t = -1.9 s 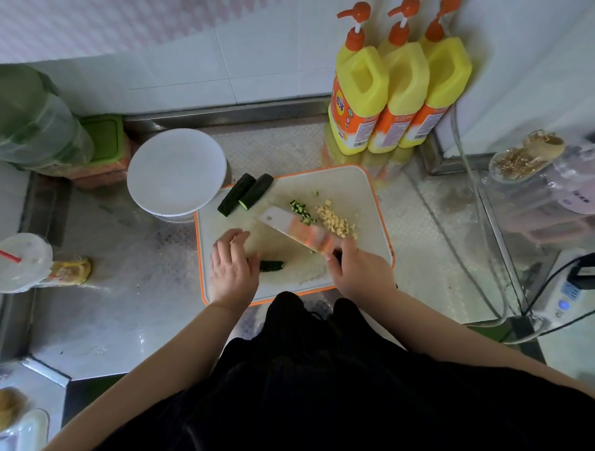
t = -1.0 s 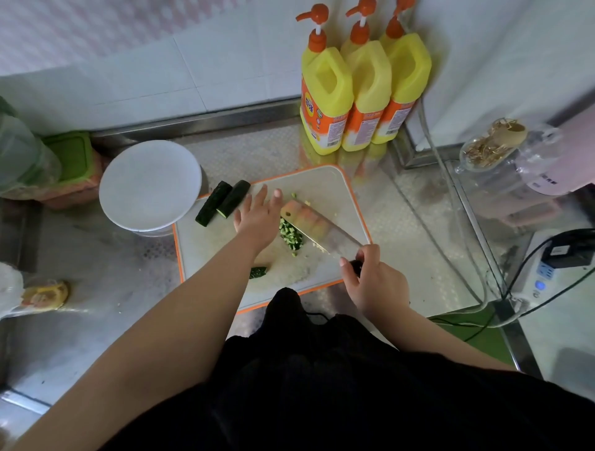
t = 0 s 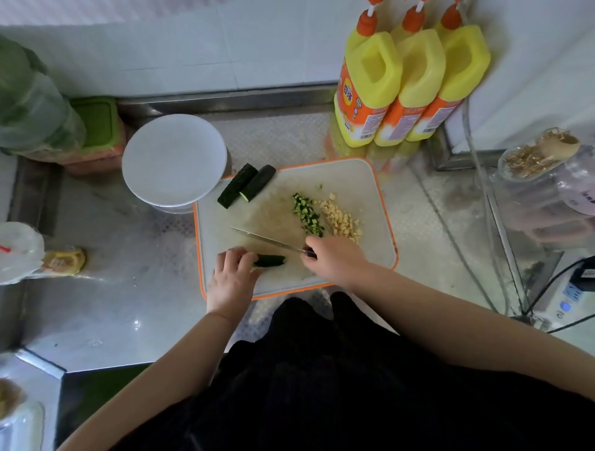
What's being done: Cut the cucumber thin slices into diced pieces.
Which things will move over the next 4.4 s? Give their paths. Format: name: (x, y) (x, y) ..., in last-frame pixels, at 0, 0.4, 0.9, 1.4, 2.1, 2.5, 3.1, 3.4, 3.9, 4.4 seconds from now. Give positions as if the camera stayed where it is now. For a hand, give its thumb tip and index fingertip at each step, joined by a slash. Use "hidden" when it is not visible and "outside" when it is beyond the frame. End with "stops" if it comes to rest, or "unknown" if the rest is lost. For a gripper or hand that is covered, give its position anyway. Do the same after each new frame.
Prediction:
steel cleaver with black handle: (274, 243) (275, 248) (270, 247) (266, 247) (267, 239) (260, 246) (258, 246) (262, 238) (256, 244) (257, 238)
bunch of cucumber slices: (265, 260) (258, 248) (251, 247) (244, 246) (241, 250) (240, 249) (238, 247) (241, 252) (234, 250) (233, 248)
left hand: (258, 275)/(251, 261) (261, 262)/(261, 258) (264, 258)/(263, 256) (263, 258)/(263, 257) (259, 261)/(262, 258) stops
right hand: (304, 252)/(317, 256) (302, 262)/(316, 264) (299, 263)/(310, 269) (297, 264)/(306, 271) (293, 258)/(306, 265) (291, 262)/(303, 268) (295, 266)/(299, 272) (290, 258)/(304, 267) (289, 263)/(300, 270) (284, 260)/(299, 269)

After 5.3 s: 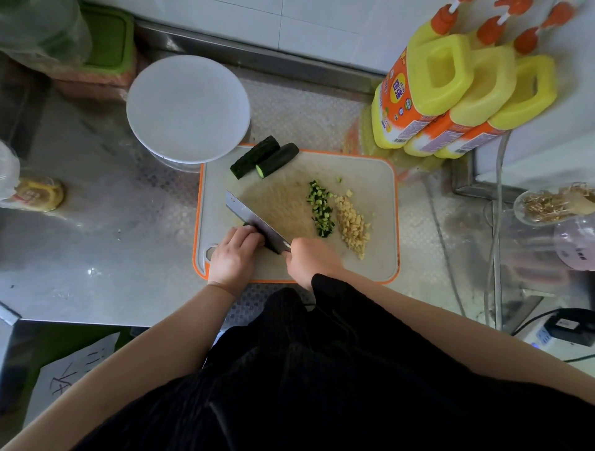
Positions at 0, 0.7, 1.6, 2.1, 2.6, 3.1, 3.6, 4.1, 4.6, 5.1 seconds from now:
steel cleaver with black handle: (258, 223) (265, 218) (275, 254) (272, 254) (303, 213) (318, 209) (315, 210) (308, 216) stops
bunch of cucumber slices: (264, 240) (264, 239) (279, 245) (279, 239) (281, 240) (277, 237) (281, 235) (278, 228) (282, 232) (284, 230)
left hand: (254, 243)/(259, 239) (258, 244)/(260, 240) (281, 227)/(268, 238) (288, 226)/(267, 239) (273, 228)/(279, 210) (269, 243)/(270, 225) (285, 241)/(266, 224) (288, 231)/(268, 216) (291, 253)/(271, 225) (291, 232)/(274, 217)
right hand: (288, 251)/(296, 258) (285, 245)/(302, 253) (289, 261)/(301, 242) (285, 262)/(299, 240) (323, 241)/(331, 250) (335, 242)/(339, 248) (332, 239)/(338, 245) (326, 243)/(337, 248) (324, 246)/(332, 255) (326, 246)/(330, 250)

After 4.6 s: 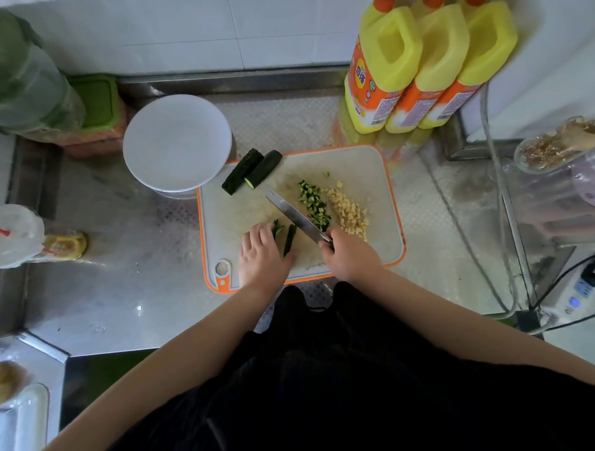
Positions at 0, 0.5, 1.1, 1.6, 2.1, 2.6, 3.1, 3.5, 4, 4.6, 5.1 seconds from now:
steel cleaver with black handle: (297, 218) (299, 216) (286, 224) (287, 212) (281, 225) (283, 223) (279, 227) (278, 233) (281, 223) (272, 230) (270, 237)
bunch of cucumber slices: (281, 235) (282, 233) (279, 229) (279, 229) (277, 229) (277, 231) (277, 235) (275, 237) (275, 239) (275, 240) (271, 243)
left hand: (294, 253)/(269, 230) (289, 233)/(270, 222) (280, 240)/(277, 237) (280, 241)/(278, 238) (281, 240)/(279, 239) (277, 241)/(273, 241) (276, 245)/(274, 245) (275, 251)/(272, 249) (275, 246)/(271, 249) (276, 248)/(271, 251) (272, 252)/(268, 255)
right hand: (321, 239)/(330, 247) (322, 239)/(329, 242) (319, 241)/(328, 246) (316, 234)/(325, 242) (323, 245)/(323, 249) (317, 242)/(325, 246) (313, 248)/(319, 253) (313, 248)/(318, 249) (306, 245)/(317, 252) (306, 251)/(312, 255) (309, 255)/(310, 256)

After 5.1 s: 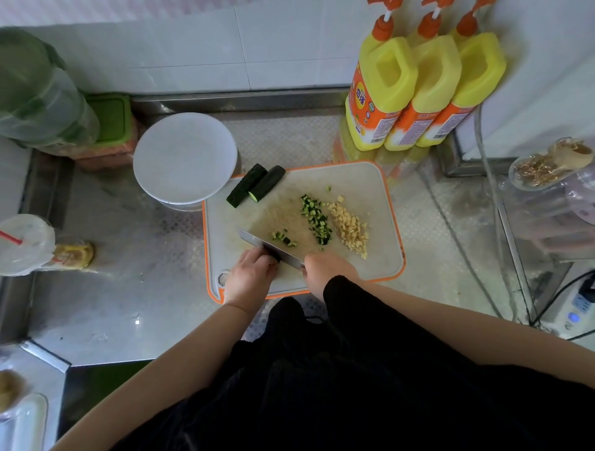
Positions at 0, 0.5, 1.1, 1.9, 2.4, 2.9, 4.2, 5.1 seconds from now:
steel cleaver with black handle: (272, 249) (272, 238) (266, 241) (263, 242) (252, 254) (254, 253) (254, 241) (250, 243)
bunch of cucumber slices: (273, 255) (273, 261) (273, 262) (273, 266) (270, 265) (270, 268) (263, 277) (262, 278)
left hand: (274, 264)/(270, 267) (269, 270)/(267, 271) (269, 268)/(268, 269) (268, 272)/(267, 273) (268, 274)/(267, 275) (266, 275)/(264, 277) (261, 283)/(257, 279) (257, 280)/(254, 280)
right hand: (310, 267)/(312, 268) (302, 258)/(314, 264) (297, 265)/(305, 267) (293, 266)/(303, 269) (294, 273)/(294, 276) (291, 271)/(298, 273) (277, 264)/(289, 269) (275, 266)/(290, 271)

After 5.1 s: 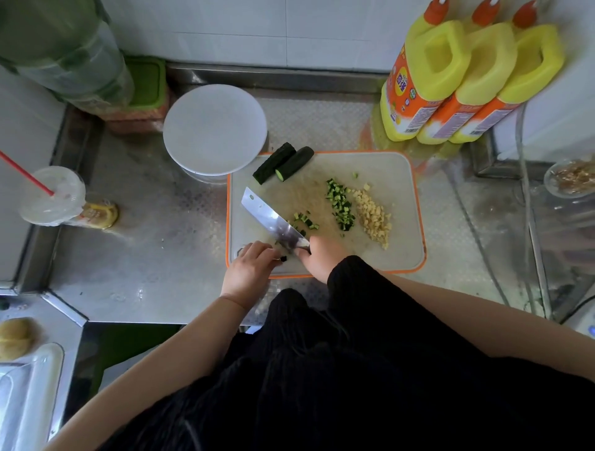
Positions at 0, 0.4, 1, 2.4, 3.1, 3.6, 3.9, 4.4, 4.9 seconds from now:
steel cleaver with black handle: (274, 220) (266, 229) (291, 212) (304, 211) (281, 237) (327, 212) (338, 206) (336, 213) (317, 221)
bunch of cucumber slices: (282, 257) (283, 252) (291, 252) (291, 242) (301, 226) (338, 209) hidden hidden hidden
left hand: (277, 258)/(273, 258) (278, 257)/(278, 258) (283, 251)/(286, 243) (265, 223)/(269, 213) (238, 212)/(238, 195) (256, 219)/(259, 205) (269, 221)/(274, 209) (266, 212)/(262, 196) (334, 240)/(375, 226)
right hand: (297, 245)/(311, 252) (293, 254)/(302, 258) (304, 243)/(320, 255) (325, 239)/(338, 250) (314, 251)/(325, 262) (348, 239)/(355, 253) (356, 238)/(365, 249) (353, 233)/(369, 236) (351, 252)/(370, 225)

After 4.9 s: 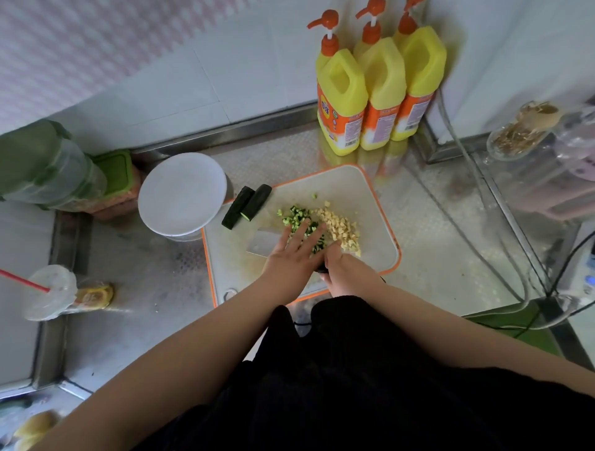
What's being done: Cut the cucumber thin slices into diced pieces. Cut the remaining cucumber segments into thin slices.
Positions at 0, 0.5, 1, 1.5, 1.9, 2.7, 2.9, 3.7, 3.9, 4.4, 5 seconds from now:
steel cleaver with black handle: (282, 249) (288, 243) (298, 244) (325, 251) (339, 257) (342, 227) (334, 214) (291, 258) (286, 244) (280, 238) (309, 253)
dark green cucumber segment: (257, 202) (257, 202) (257, 202) (257, 202) (257, 202) (257, 202) (259, 197) (246, 201) (239, 232) (275, 266) hidden
left hand: (303, 262)/(336, 238) (304, 260)/(335, 225) (295, 260)/(327, 220) (277, 256)/(309, 215) (276, 247)/(303, 211) (269, 241)/(288, 207) (262, 220)/(259, 197) (244, 202)/(239, 197) (231, 225)/(234, 222) (275, 259)/(261, 260) (311, 249)/(314, 229)
right hand: (320, 269)/(332, 238) (329, 268)/(333, 248) (333, 264)/(339, 253) (346, 270)/(354, 263) (366, 285)/(375, 281) (370, 264)/(373, 252) (357, 247)/(362, 242) (325, 271)/(334, 274) (318, 256)/(330, 261) (307, 256)/(307, 246) (321, 266)/(326, 254)

